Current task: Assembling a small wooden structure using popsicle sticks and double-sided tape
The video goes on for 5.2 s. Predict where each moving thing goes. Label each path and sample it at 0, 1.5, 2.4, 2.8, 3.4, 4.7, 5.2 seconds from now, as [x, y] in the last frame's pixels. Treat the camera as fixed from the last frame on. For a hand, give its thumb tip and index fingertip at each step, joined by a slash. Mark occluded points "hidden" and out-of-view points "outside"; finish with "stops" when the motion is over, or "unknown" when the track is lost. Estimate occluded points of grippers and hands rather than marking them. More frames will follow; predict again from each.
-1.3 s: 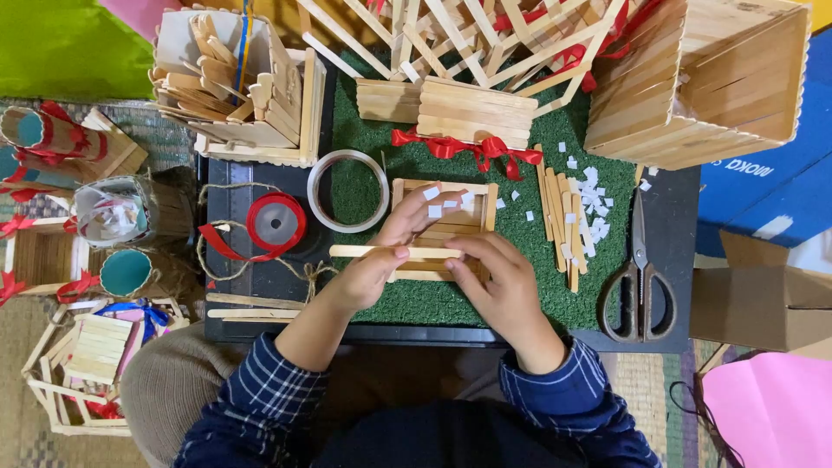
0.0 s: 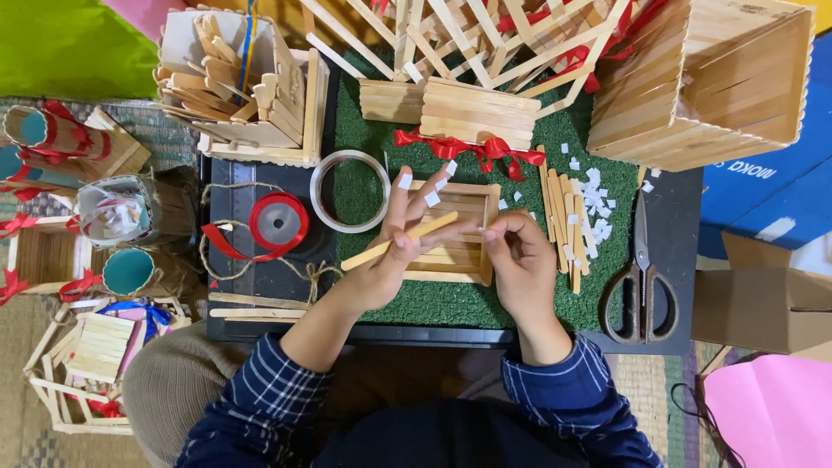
wooden popsicle stick: [399, 241] [415, 244] [421, 251] [412, 240] [410, 238] [443, 263] [430, 238]
small white tape square: [482, 230] [473, 236] [474, 232] [470, 233] hidden hidden [370, 238]
left hand: [400, 235]/[412, 164] [425, 237]/[439, 178] [429, 250]/[449, 197] [423, 233]/[433, 175] [424, 229]/[430, 171] [447, 279]/[428, 292] [445, 258]/[378, 148]
right hand: [489, 230]/[487, 235] [482, 239]/[484, 240] [471, 236]/[478, 238] [483, 229]/[499, 217] [473, 233]/[470, 226] [451, 266]/[446, 247] [495, 236]/[523, 209]

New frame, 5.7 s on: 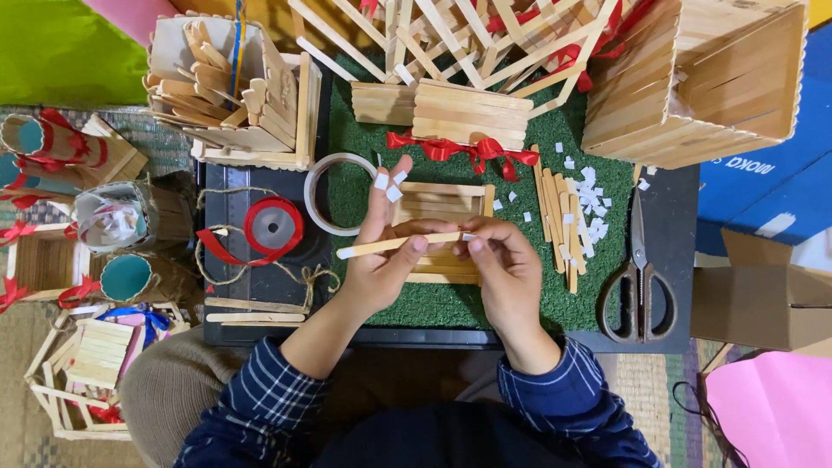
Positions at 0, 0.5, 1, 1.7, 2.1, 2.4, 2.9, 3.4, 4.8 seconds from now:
wooden popsicle stick: [406, 243] [404, 250] [410, 264] [401, 242] [397, 232] [406, 233] [403, 242] [420, 259] [410, 237]
small white tape square: [345, 252] [347, 264] [346, 260] [344, 256] [342, 232] [354, 230] [367, 251] [404, 275] [379, 234]
left hand: [425, 236]/[381, 160] [430, 242]/[396, 169] [435, 257]/[409, 190] [418, 234]/[395, 168] [418, 229]/[397, 167] [431, 243]/[414, 174] [433, 246]/[429, 198] [443, 248]/[453, 215] [431, 242]/[424, 194]
right hand: [476, 240]/[474, 239] [472, 242]/[472, 244] [470, 241]/[474, 245] [462, 232]/[467, 225] [454, 237]/[455, 234] [461, 233]/[456, 230] [455, 241]/[451, 233] [456, 242]/[454, 243] [455, 245]/[445, 239]

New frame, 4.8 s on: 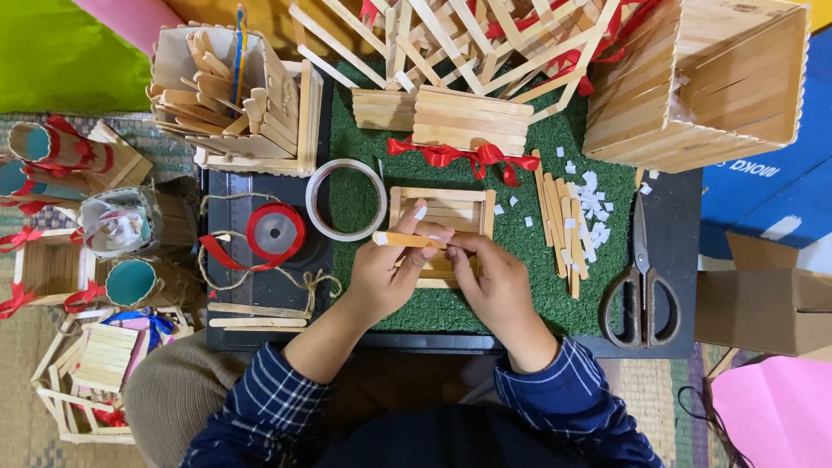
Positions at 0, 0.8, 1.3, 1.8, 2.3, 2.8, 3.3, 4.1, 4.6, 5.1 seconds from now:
wooden popsicle stick: [411, 241] [416, 243] [399, 233] [422, 237] [435, 250] [443, 255] [430, 243] [419, 241] stops
small white tape square: [380, 238] [386, 239] [364, 225] [416, 186] [442, 201] [456, 207] [433, 190] [431, 190] [434, 197] [434, 199]
left hand: [432, 246]/[424, 198] [437, 247]/[432, 202] [423, 244]/[414, 191] [429, 253]/[451, 211] [431, 268]/[456, 220] [434, 268]/[461, 226] [431, 258]/[457, 204] [414, 248]/[439, 214] [410, 253]/[435, 223] [412, 253]/[438, 222]
right hand: [456, 249]/[446, 242] [458, 250]/[455, 248] [516, 239]/[513, 231] [614, 212]/[614, 207] [483, 243]/[468, 235] [484, 244]/[464, 242] [494, 235]/[474, 224] [464, 241]/[458, 237] [465, 247]/[462, 243] [460, 248]/[457, 248]

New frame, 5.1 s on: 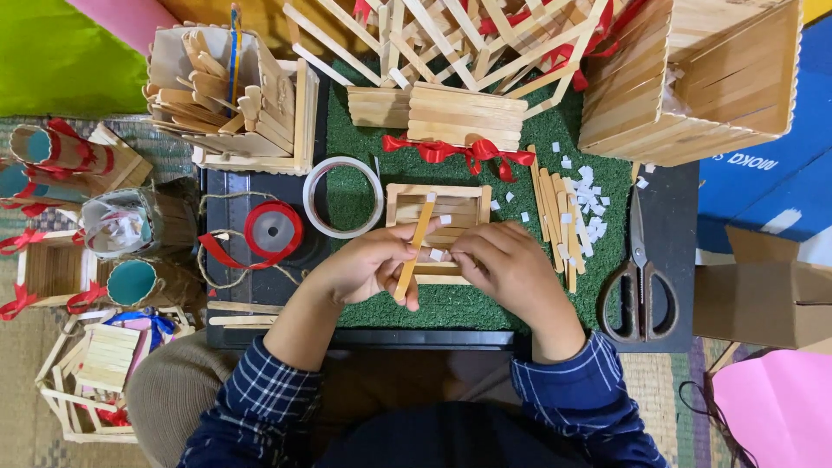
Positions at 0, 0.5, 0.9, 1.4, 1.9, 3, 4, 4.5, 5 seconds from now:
wooden popsicle stick: [415, 246] [416, 248] [416, 250] [423, 267] [418, 257] [402, 235] [430, 287] stops
small white tape square: [432, 198] [434, 198] [433, 200] [450, 223] [444, 212] [419, 184] [464, 242] hidden hidden
left hand: [409, 252]/[436, 221] [408, 255]/[433, 225] [409, 257]/[437, 227] [416, 275]/[450, 266] [414, 266]/[448, 239] [399, 238]/[431, 208] [427, 288]/[457, 267] [437, 294]/[466, 264] [439, 296]/[467, 266]
right hand: [457, 247]/[455, 246] [469, 246]/[457, 247] [458, 251]/[452, 250] [456, 277]/[457, 286] [471, 263]/[471, 271] [489, 236]/[469, 236] [473, 242]/[468, 233] stops

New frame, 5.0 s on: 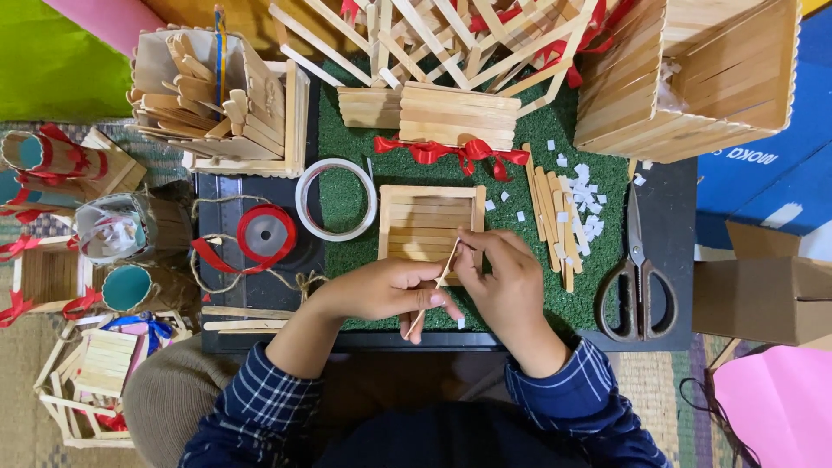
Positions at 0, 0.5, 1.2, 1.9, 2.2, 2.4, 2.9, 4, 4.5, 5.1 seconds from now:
wooden popsicle stick: [434, 287] [442, 282] [447, 290] [391, 217] [401, 237] [377, 230] [404, 263] [424, 274] stops
left hand: [437, 296]/[465, 265] [445, 299]/[467, 281] [447, 300]/[471, 284] [398, 224]/[420, 186] [413, 239]/[442, 209] [389, 234]/[423, 199] [415, 271]/[445, 251] [379, 273]/[381, 245] [395, 280]/[410, 258] [390, 275]/[430, 257]
right hand: [467, 244]/[461, 235] [469, 246]/[464, 239] [493, 250]/[489, 247] [513, 228]/[507, 222] [465, 244]/[444, 240] [574, 211]/[552, 218] [587, 221]/[565, 204] [459, 279]/[449, 277] [450, 277]/[441, 279] [449, 282]/[438, 281]

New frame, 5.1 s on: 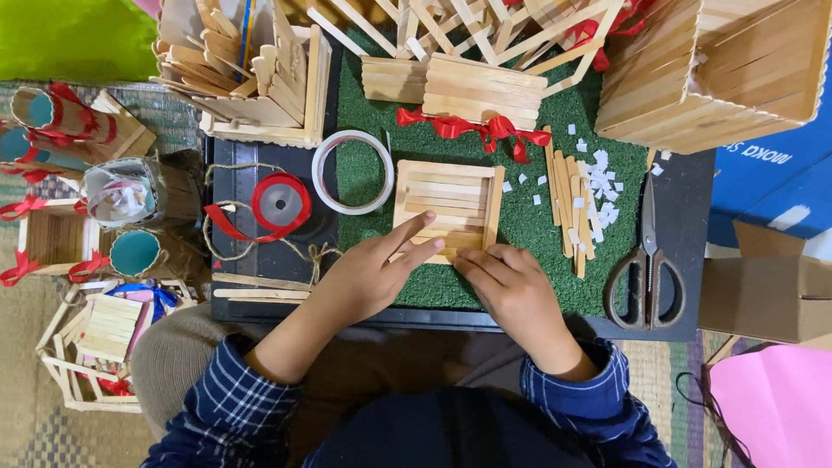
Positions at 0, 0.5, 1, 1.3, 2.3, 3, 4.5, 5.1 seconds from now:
wooden popsicle stick: hidden hidden hidden hidden [592, 196] [623, 187] [403, 218] [396, 237]
small white tape square: hidden hidden hidden hidden hidden [453, 173] [505, 209] [468, 222]
left hand: [407, 255]/[451, 237] [411, 253]/[452, 225] [393, 245]/[432, 210] [397, 244]/[426, 195] [414, 222]/[420, 186] [411, 217]/[424, 155] [408, 214]/[419, 157] [408, 230]/[395, 163]
right hand: [466, 264]/[455, 263] [487, 272]/[486, 260] [490, 267]/[488, 264] [576, 217]/[582, 207] [591, 204]/[603, 192] [626, 192]/[625, 185] [517, 212]/[509, 215] [467, 230]/[466, 220]

